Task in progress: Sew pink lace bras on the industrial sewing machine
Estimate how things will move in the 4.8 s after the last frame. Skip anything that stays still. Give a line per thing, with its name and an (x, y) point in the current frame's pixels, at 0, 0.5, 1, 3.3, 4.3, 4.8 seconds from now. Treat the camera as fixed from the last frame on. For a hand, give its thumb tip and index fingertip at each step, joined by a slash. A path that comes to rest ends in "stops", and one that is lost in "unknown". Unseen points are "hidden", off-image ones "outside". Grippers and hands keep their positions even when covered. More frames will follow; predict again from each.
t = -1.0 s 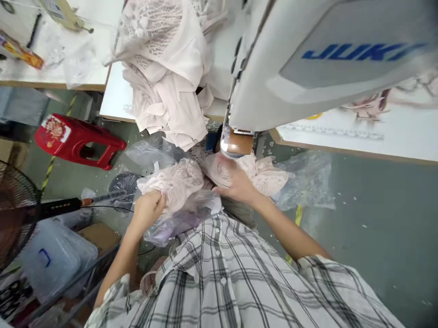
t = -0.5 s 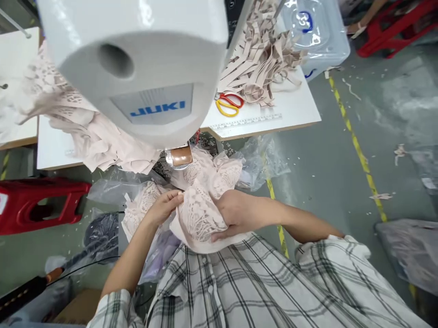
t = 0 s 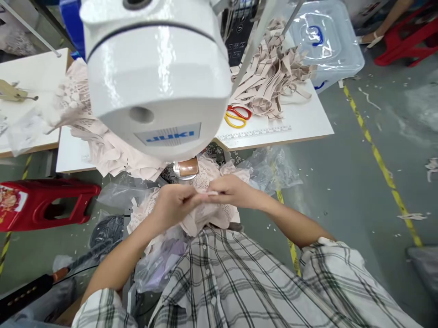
pink lace bra: (205, 211) (197, 184) (187, 184) (196, 180) (205, 179) (216, 177)
pink lace bra: (142, 211) (142, 211) (142, 211) (142, 211) (159, 216) (216, 220)
left hand: (205, 195)/(188, 207) (175, 163)/(165, 172) (171, 165)/(156, 175) (143, 169)/(139, 166) (168, 193)/(163, 201) (209, 236)/(210, 200)
right hand: (203, 199)/(211, 199) (191, 161)/(214, 162) (203, 199)/(198, 194) (195, 161)/(200, 159) (215, 167)/(209, 163) (223, 230)/(219, 229)

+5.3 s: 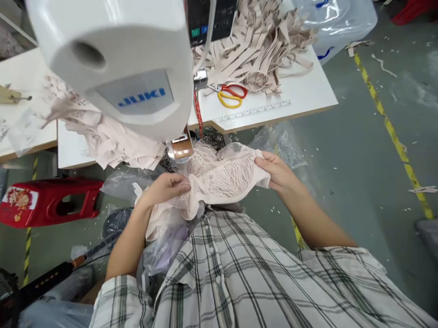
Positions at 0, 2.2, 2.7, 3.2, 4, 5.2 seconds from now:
pink lace bra: (222, 179) (168, 209) stops
metal bobbin case: hidden (175, 164) (192, 183) (194, 176) hidden hidden
left hand: (191, 189)/(187, 193) (189, 163)/(187, 163) (194, 186)/(189, 179) (199, 182)/(199, 174) unknown
right hand: (255, 162)/(249, 161) (211, 180)/(205, 181) (195, 176)/(192, 174) (202, 169)/(195, 173) unknown

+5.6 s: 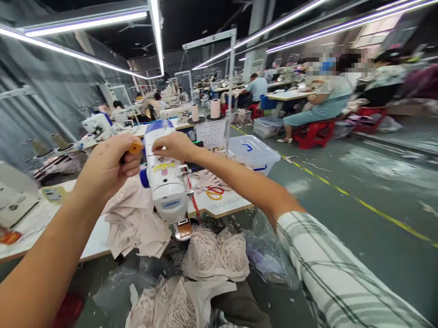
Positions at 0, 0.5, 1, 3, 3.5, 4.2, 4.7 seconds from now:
orange bobbin: (136, 148) (132, 136) (123, 139) hidden (143, 176) hidden hidden
left hand: (141, 142)/(134, 151) (139, 137)/(129, 147) (130, 128)/(127, 140) (161, 151)/(155, 156) (150, 169)/(144, 174) (172, 253)/(171, 260) (200, 270)/(201, 261)
right hand: (152, 153)/(150, 152) (156, 141)/(160, 144) (160, 151)/(164, 152) (162, 150)/(165, 152) (155, 151)/(155, 154) (192, 213)/(196, 215) (200, 262)/(198, 265)

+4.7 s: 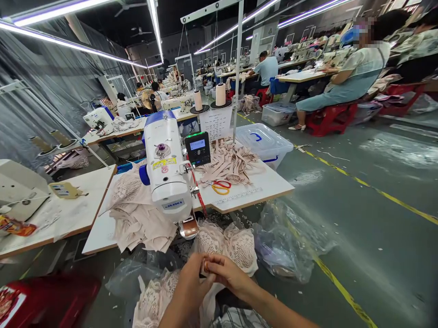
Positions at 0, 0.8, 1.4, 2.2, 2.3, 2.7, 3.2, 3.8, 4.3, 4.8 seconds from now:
metal bobbin case: (203, 269) (203, 262) (203, 258) (204, 264) (203, 263) hidden hidden hidden hidden hidden
thread snips on red cord: hidden hidden hidden hidden hidden hidden (249, 246) (221, 252) (226, 254) (216, 261)
left hand: (208, 269)/(208, 261) (201, 255)/(206, 246) (203, 256)/(201, 248) (203, 255)/(203, 257) (202, 255)/(203, 252) (198, 252)/(200, 240) (211, 255)/(207, 236) (210, 262)/(208, 238) (208, 262)/(204, 234) (209, 267)/(205, 237)
right hand: (207, 263)/(205, 265) (204, 266)/(202, 258) (207, 254)/(207, 261) unknown

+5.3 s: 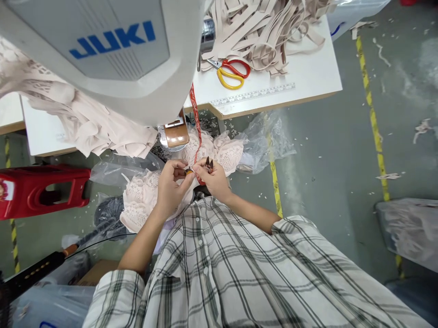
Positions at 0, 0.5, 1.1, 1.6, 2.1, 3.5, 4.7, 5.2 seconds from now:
pink lace bra: (147, 197) (147, 197) (147, 197) (147, 197) (147, 197) (147, 197) (155, 207) (150, 216)
left hand: (193, 174)/(186, 167) (193, 172)/(188, 169) (192, 172)/(187, 169) (192, 172)/(187, 169) (194, 172)/(189, 171) (174, 139)/(166, 140) (149, 135)/(169, 139) (143, 140)/(153, 137)
right hand: (194, 165)/(194, 171) (194, 164)/(196, 170) (193, 164)/(195, 170) (193, 164)/(195, 170) (193, 165)/(194, 170) (168, 138)/(180, 144) (161, 208)/(158, 196) (165, 228)/(164, 224)

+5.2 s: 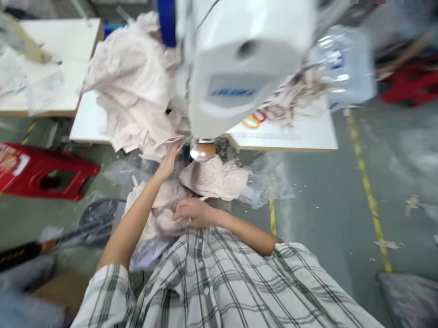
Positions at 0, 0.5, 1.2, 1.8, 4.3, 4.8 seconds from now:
pink lace bra: (168, 208) (245, 231) (264, 206) (256, 182) (229, 146) (250, 146)
left hand: (178, 143)/(185, 143) (197, 184)/(199, 188) (235, 206)/(223, 209) (223, 189)/(207, 193) (186, 131)/(184, 131) (223, 167)/(206, 171)
right hand: (178, 223)/(176, 222) (236, 222)/(225, 217) (276, 17)/outside (243, 184)/(223, 162) (244, 147)/(233, 150) (220, 163)/(212, 169)

